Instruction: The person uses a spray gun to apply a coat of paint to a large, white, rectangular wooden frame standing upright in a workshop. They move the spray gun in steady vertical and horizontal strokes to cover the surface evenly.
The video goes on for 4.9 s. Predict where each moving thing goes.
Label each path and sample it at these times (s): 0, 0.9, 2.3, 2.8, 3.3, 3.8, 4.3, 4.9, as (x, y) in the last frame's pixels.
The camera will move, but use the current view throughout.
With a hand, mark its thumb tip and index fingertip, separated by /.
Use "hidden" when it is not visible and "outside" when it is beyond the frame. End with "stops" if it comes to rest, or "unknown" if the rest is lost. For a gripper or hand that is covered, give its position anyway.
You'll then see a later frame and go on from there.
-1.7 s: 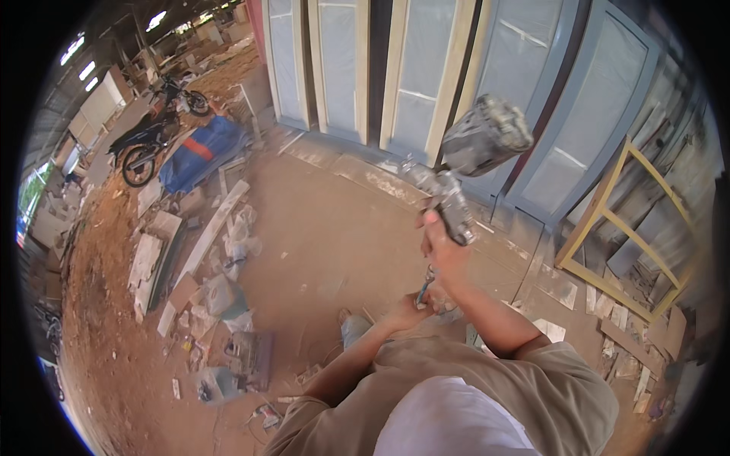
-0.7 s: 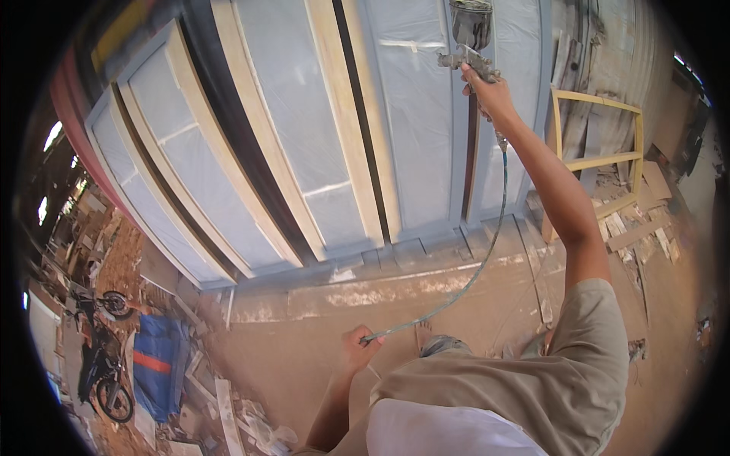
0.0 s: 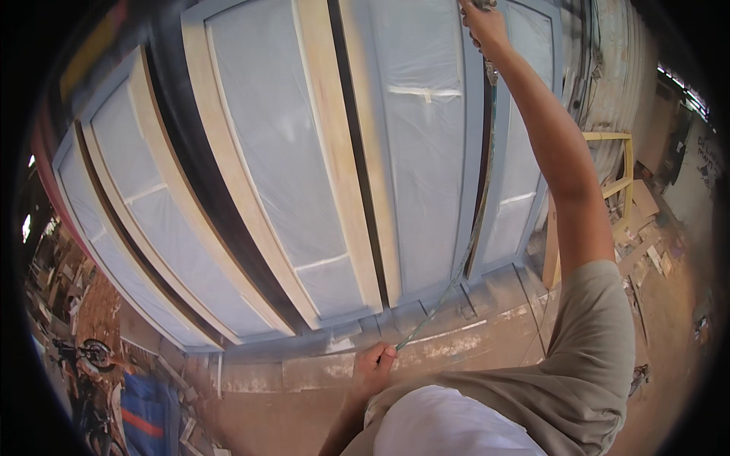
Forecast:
metal spray gun with paint cup: (481, 3) (437, 161) (434, 291) (440, 213) (448, 94) outside (429, 16) (442, 179)
thin blue-green air hose: (471, 245) (437, 295) (427, 352) (434, 325) (451, 282) (442, 219) (442, 230) (432, 310)
left hand: (393, 348)/(392, 354) (340, 341)/(335, 350) (379, 383)/(377, 390) (350, 356)/(345, 363) (350, 330)/(349, 335) (347, 310)/(348, 322) (338, 315)/(340, 326) (339, 338)/(331, 347)
right hand: outside/(465, 15) (429, 169)/(437, 185) (427, 299)/(433, 305) (434, 226)/(439, 230) (440, 109)/(449, 128) outside/(440, 18) (419, 25)/(431, 48) (432, 192)/(437, 205)

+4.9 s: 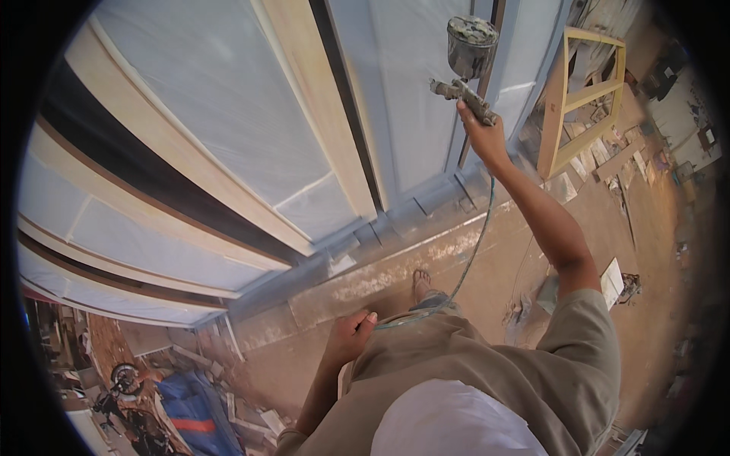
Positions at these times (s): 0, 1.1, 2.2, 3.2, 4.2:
metal spray gun with paint cup: (465, 84) (426, 212) (444, 86) hidden (415, 153)
thin blue-green air hose: (472, 258) (443, 293) (451, 262) (421, 160) (419, 305)
left hand: (371, 316)/(365, 326) (419, 331)/(415, 341) (365, 332)/(363, 337) (350, 323)/(353, 325) (352, 365)/(348, 371)
right hand: (455, 103)/(458, 117) (422, 220)/(429, 224) (432, 108)/(439, 111) unknown

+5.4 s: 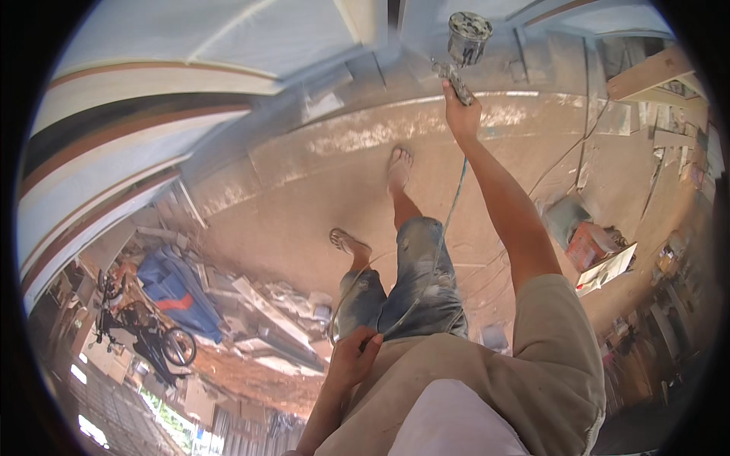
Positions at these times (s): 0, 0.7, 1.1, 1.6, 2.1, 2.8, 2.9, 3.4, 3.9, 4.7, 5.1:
metal spray gun with paint cup: (457, 68) hidden hidden hidden hidden (445, 66) (438, 73) (410, 87) (422, 68) hidden hidden
thin blue-green air hose: (436, 260) (484, 386) outside hidden (341, 448) (326, 321) (329, 308) (337, 265) (335, 273) (259, 403) outside
left hand: (378, 339)/(375, 339) (282, 382)/(283, 364) (247, 411)/(252, 391) (226, 423)/(235, 404) (208, 390)/(213, 374) (242, 364)/(245, 357) (251, 360)/(252, 355) (279, 340)/(279, 340) (263, 343)/(264, 342) (157, 345)/(164, 331) (129, 345)/(143, 338)

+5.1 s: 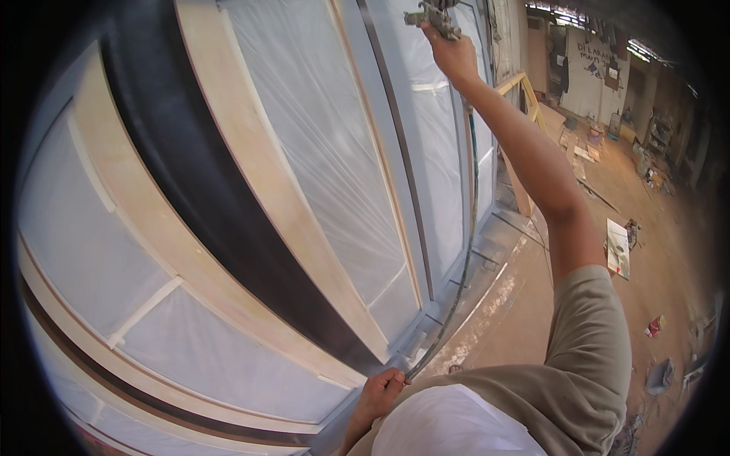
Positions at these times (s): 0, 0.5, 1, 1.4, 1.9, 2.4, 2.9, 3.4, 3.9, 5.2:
metal spray gun with paint cup: (437, 16) (413, 69) (391, 120) (416, 208) (428, 277) (431, 311) (434, 283) (435, 163) (441, 47) (384, 250)
thin blue-green air hose: (468, 260) (439, 242) (434, 314) (432, 354) (431, 389) (441, 405) (447, 390) (469, 326) (450, 243) (493, 304)
left hand: (401, 375)/(406, 383) (384, 367)/(393, 377) (373, 391)/(376, 397) (380, 405)/(380, 411) (397, 432)/(397, 440) (422, 441)/(421, 449) (417, 429)/(416, 437) (412, 389)/(409, 396) (429, 347)/(433, 355) (500, 363)/(504, 371)
right hand: (418, 28)/(433, 40) outside/(383, 8) (382, 133)/(397, 147) (405, 225)/(417, 233) (419, 290)/(427, 296) (424, 319)/(431, 326) (427, 294)/(434, 300) (428, 181)/(435, 181) (414, 32)/(409, 45) (395, 259)/(396, 261)

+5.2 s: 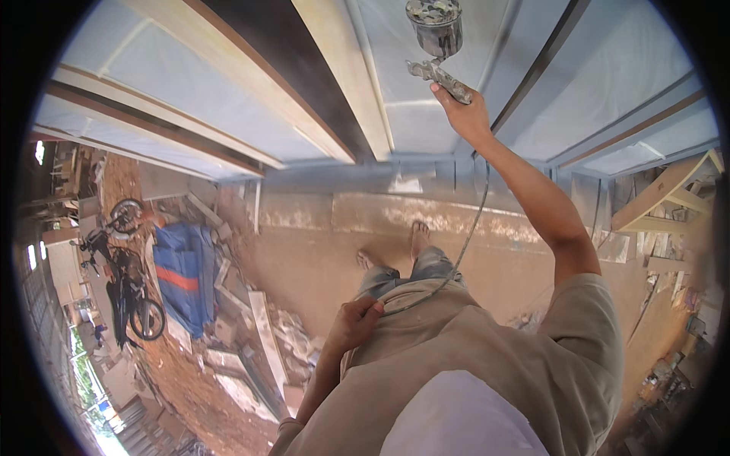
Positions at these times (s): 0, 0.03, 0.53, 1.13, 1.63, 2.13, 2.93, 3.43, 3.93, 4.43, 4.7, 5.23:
metal spray gun with paint cup: (435, 66) (434, 72) (426, 148) (421, 173) (417, 139) outside hidden hidden (381, 90) (401, 163) (399, 175) (399, 173)
thin blue-green air hose: (461, 255) (461, 255) (436, 268) (428, 279) (406, 276) (383, 268) (386, 129) (387, 216) (388, 256) (366, 248) (355, 242) (345, 241)
left hand: (380, 304)/(377, 312) (381, 307)/(378, 314) (393, 321)/(391, 327) (393, 324)/(392, 328) (346, 311)/(346, 315) (281, 286)/(284, 287) (274, 265)/(287, 271) (268, 278)/(276, 283) (301, 282)/(299, 284) (363, 236)/(367, 235) (394, 225)/(398, 217) (392, 221)/(400, 220)
right hand: (433, 88)/(440, 91) (432, 95)/(439, 99) (422, 162)/(431, 170) (418, 183)/(425, 188) (410, 155)/(419, 162) (373, 3)/(408, 13) unknown

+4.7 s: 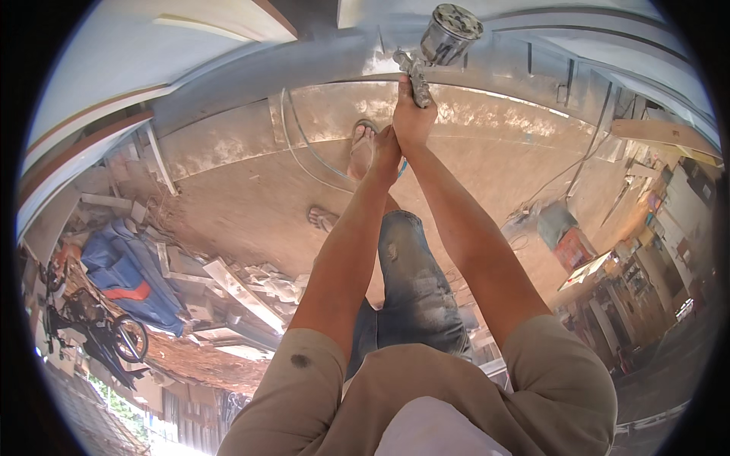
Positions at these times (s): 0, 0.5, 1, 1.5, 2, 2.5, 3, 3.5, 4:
metal spray gun with paint cup: (421, 64) (430, 65) hidden hidden hidden hidden hidden (640, 119) (401, 63)
thin blue-green air hose: (342, 186) (329, 194) (328, 304) (559, 195) hidden hidden outside (322, 437) (332, 341)
left hand: (404, 145)/(406, 130) (407, 144)/(416, 139) (460, 315)/(456, 298) (236, 273)/(226, 257) outside outside outside (233, 453)/(218, 444) (285, 415)/(270, 416)
right hand: (404, 78)/(404, 89) (408, 82)/(411, 89) (672, 380)/(655, 307) unknown

